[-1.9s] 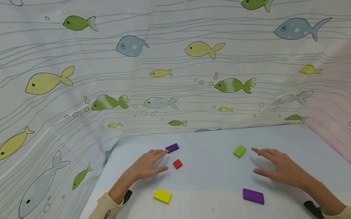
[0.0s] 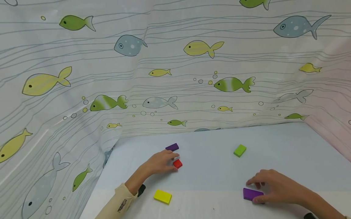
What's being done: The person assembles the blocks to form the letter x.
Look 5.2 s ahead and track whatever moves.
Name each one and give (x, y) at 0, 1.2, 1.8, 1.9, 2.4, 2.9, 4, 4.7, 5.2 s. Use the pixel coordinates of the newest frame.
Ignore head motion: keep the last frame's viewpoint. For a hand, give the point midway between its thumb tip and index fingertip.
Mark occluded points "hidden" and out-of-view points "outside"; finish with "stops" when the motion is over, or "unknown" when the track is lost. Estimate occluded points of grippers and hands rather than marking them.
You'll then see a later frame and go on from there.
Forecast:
small red square block: (178, 164) (178, 163) (183, 164) (184, 165) (190, 169) (195, 172) (201, 173) stops
bright purple rectangular block: (254, 195) (254, 195) (254, 195) (254, 195) (254, 195) (254, 195) (252, 194) (237, 187) (225, 182)
left hand: (175, 165) (175, 166) (180, 167) (182, 168) (188, 172) (193, 174) (199, 176) stops
right hand: (248, 194) (250, 198) (250, 199) (250, 199) (250, 199) (250, 199) (247, 198) (232, 190) (220, 185)

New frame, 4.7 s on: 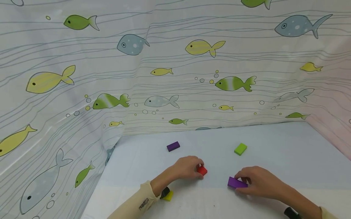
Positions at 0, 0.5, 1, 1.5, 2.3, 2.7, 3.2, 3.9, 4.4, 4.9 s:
bright purple rectangular block: (237, 184) (226, 180) (218, 177) (213, 178) stops
left hand: (200, 173) (200, 173) (200, 172) (200, 172) (200, 172) (200, 172) (200, 172) (200, 172) (199, 171) (193, 171)
right hand: (233, 187) (221, 183) (214, 180) (209, 181) (207, 181) (205, 177) (204, 173) stops

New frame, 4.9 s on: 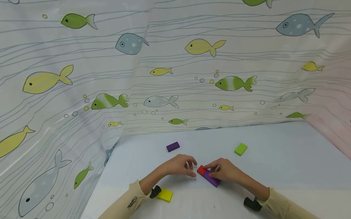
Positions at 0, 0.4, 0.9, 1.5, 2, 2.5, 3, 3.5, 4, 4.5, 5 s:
yellow rectangular block: (165, 195) (165, 195) (165, 195) (165, 195) (165, 195) (165, 195) (165, 193) (166, 194) (169, 190) (173, 186) (180, 182)
left hand: (193, 172) (188, 174) (178, 182) (169, 189) (164, 192) (162, 194) (160, 195) (161, 196) (164, 192) (169, 188) (176, 184)

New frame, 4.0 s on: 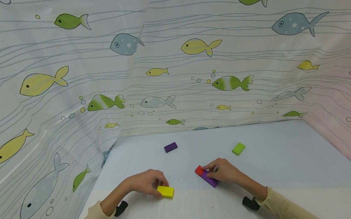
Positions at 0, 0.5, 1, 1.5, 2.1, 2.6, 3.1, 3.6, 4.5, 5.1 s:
yellow rectangular block: (166, 192) (170, 187) (177, 183) (184, 180) (188, 178) (191, 179) stops
left hand: (162, 193) (166, 189) (173, 185) (181, 183) (186, 181) (188, 183) (188, 183) (190, 183) (193, 175) (195, 173)

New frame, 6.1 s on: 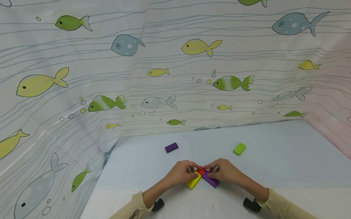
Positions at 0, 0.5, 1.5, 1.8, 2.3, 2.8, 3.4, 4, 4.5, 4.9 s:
right hand: (202, 174) (208, 167) (227, 156) (231, 154) (234, 153) stops

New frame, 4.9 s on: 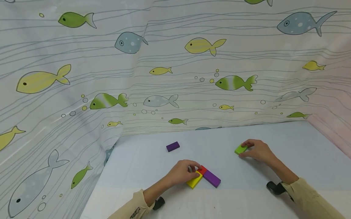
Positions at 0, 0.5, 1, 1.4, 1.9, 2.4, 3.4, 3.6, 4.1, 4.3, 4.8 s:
lime green rectangular block: (241, 149) (241, 149) (238, 150) (234, 149) (228, 150) (223, 150) (212, 155) (211, 156) (209, 159) stops
right hand: (239, 152) (239, 152) (236, 152) (231, 152) (226, 153) (219, 153) (209, 158) (208, 159) (205, 163) stops

